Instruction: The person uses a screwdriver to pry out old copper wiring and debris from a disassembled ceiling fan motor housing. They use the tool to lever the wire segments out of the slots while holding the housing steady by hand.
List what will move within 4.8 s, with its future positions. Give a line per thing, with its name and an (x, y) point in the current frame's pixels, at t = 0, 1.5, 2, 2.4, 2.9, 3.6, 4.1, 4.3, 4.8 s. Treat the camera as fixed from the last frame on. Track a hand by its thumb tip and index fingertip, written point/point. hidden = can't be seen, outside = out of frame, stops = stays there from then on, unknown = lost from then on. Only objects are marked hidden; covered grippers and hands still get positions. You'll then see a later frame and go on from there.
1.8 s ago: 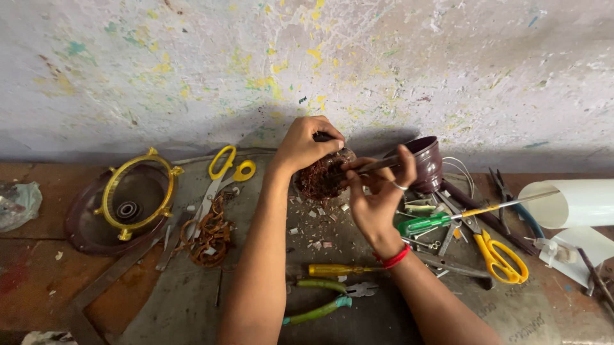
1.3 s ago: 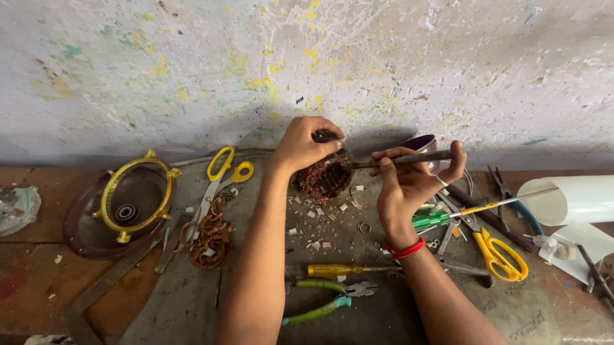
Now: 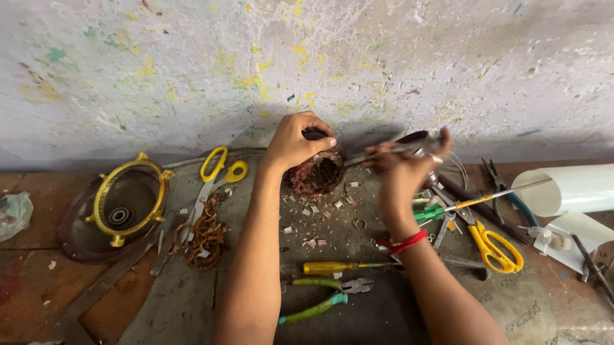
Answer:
motor stator with copper windings: (316, 167) (318, 166) (319, 166) (322, 166) (327, 166) (334, 165) (330, 161) stops
dark metal chisel-like prying tool: (391, 150) (395, 148) (397, 149) (360, 160) (366, 161) (382, 150) (361, 162) (363, 164) (385, 163)
left hand: (331, 142)/(329, 136) (333, 142)/(333, 138) (335, 140)/(335, 133) (334, 129)/(336, 127) (334, 130)/(338, 124) (323, 173)/(310, 128) (329, 155)/(326, 134) stops
right hand: (384, 152)/(442, 125) (394, 142)/(448, 123) (391, 145)/(454, 124) (350, 167)/(374, 138) (355, 162)/(381, 136) (375, 149)/(402, 125) (361, 157)/(376, 136) (364, 158)/(377, 139) (383, 155)/(402, 155)

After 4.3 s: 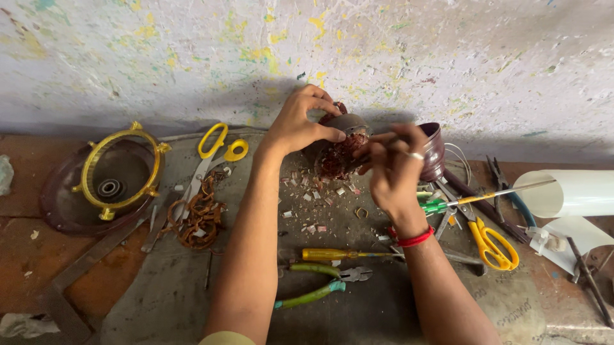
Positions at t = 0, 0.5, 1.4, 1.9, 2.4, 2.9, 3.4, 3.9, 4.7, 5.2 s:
dark metal chisel-like prying tool: (376, 151) (403, 153) (385, 148) (386, 151) (389, 151) (400, 155) (407, 155) (404, 151) (399, 153) (393, 145)
left hand: (341, 140)/(337, 118) (343, 139)/(338, 117) (344, 139)/(338, 115) (344, 139)/(341, 112) (346, 140)/(341, 111) (345, 137)/(341, 111) (346, 140)/(341, 112) (347, 138)/(344, 111) (347, 139)/(345, 109) (345, 141)/(344, 114)
right hand: (377, 145)/(394, 126) (401, 144)/(423, 146) (384, 140)/(404, 125) (384, 142)/(403, 131) (389, 143)/(407, 131) (401, 148)/(421, 142) (411, 143)/(433, 141) (409, 140)/(431, 133) (403, 139)/(422, 133) (393, 133)/(412, 120)

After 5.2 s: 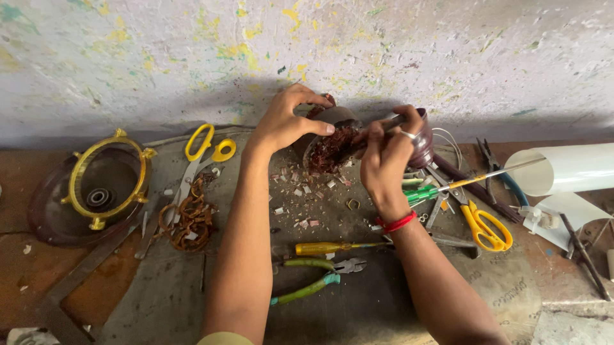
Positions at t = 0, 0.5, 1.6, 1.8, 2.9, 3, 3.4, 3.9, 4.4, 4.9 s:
motor stator with copper windings: (331, 139) (327, 138) (309, 138) stops
dark metal chisel-like prying tool: (376, 136) (375, 140) (360, 157) (351, 160) (351, 157) (350, 153) (352, 151) (350, 152) (351, 153) (360, 144)
left hand: (330, 136)/(327, 109) (323, 134)/(326, 107) (308, 119)/(303, 105) (305, 114)/(301, 101) stops
right hand: (376, 124)/(393, 110) (371, 130)/(388, 115) (359, 146)/(370, 139) (346, 158)/(354, 153) (348, 148)/(362, 143) (352, 143)/(366, 139) (354, 139)/(373, 130) (352, 143)/(375, 134) (346, 143)/(361, 137) (368, 136)/(388, 133)

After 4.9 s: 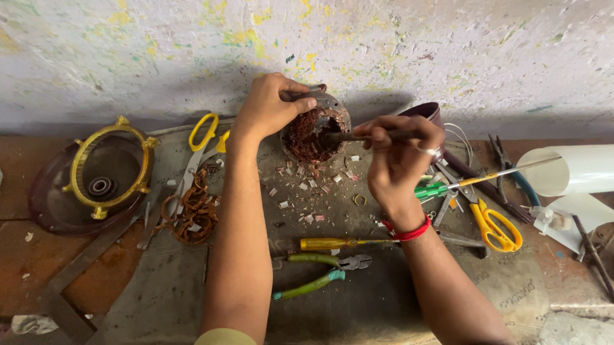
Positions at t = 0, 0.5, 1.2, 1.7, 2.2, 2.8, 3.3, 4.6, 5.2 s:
dark metal chisel-like prying tool: (371, 136) (366, 134) (363, 134) (365, 134) (371, 134) (365, 133) (358, 142) (370, 154) (363, 141)
left hand: (313, 104)/(306, 90) (311, 104)/(305, 90) (316, 105)/(309, 90) (319, 106)/(312, 90) (325, 109)/(316, 90) (326, 107)/(318, 89) (321, 106)/(314, 91) stops
right hand: (379, 127)/(401, 125) (367, 128)/(389, 117) (366, 124)/(383, 113) (367, 122)/(385, 113) (375, 118)/(394, 107) (363, 123)/(377, 112) (358, 129)/(371, 122) (374, 139)/(387, 134) (366, 131)/(378, 129)

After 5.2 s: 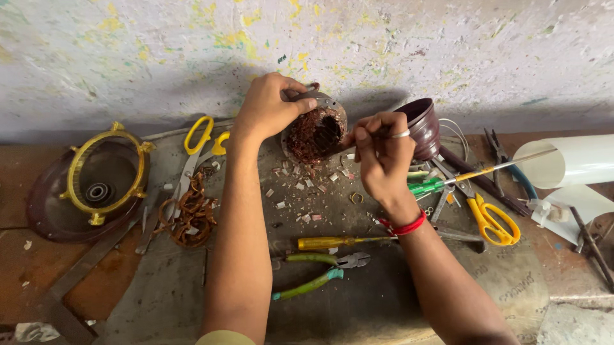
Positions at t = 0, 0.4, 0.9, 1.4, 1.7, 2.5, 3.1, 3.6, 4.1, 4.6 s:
motor stator with copper windings: (314, 127) (314, 129) (314, 127) (316, 130) (307, 135) (310, 141) stops
dark metal chisel-like prying tool: (358, 141) (366, 149) (359, 142) (367, 138) (374, 140) (365, 142) (356, 140) (350, 144) (360, 141) (367, 174)
left hand: (313, 105)/(306, 94) (315, 106)/(306, 92) (314, 105)/(307, 94) (315, 106)/(306, 93) (292, 128)/(290, 105) (297, 129)/(294, 109) (302, 122)/(300, 101) (305, 120)/(299, 100) (313, 122)/(305, 100) (316, 129)/(313, 107)
right hand: (361, 130)/(372, 128) (363, 134)/(374, 130) (360, 131)/(371, 130) (366, 127)/(380, 121) (396, 121)/(411, 116) (363, 136)/(392, 112) (360, 131)/(385, 107) (353, 133)/(372, 109) (368, 126)/(392, 106) (342, 150)/(337, 143)

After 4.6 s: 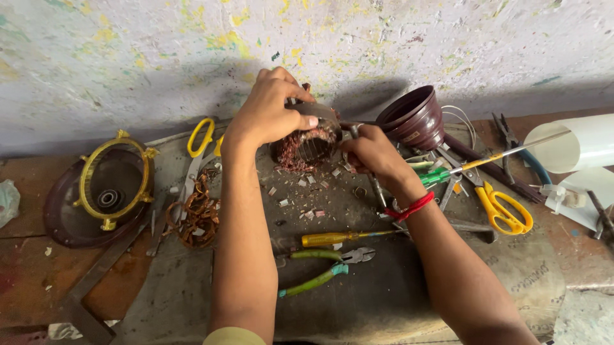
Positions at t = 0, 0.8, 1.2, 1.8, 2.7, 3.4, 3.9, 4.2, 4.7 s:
motor stator with copper windings: (307, 137) (324, 133) (326, 136) (322, 134) stops
dark metal chisel-like prying tool: (369, 168) (386, 164) (385, 159) (365, 128) (351, 145) (346, 138) (353, 135) (350, 136) (347, 131)
left hand: (314, 126)/(310, 103) (309, 127)/(307, 103) (329, 128)/(328, 101) (318, 121)/(330, 104) (320, 121)/(319, 98) (324, 116)/(321, 97) stops
right hand: (343, 145)/(337, 138) (356, 130)/(358, 111) (360, 133)/(366, 113) (368, 113)/(368, 89) (342, 133)/(339, 120) (356, 127)/(362, 112) (349, 125)/(348, 109) (349, 128)/(349, 113) (351, 129)/(351, 108)

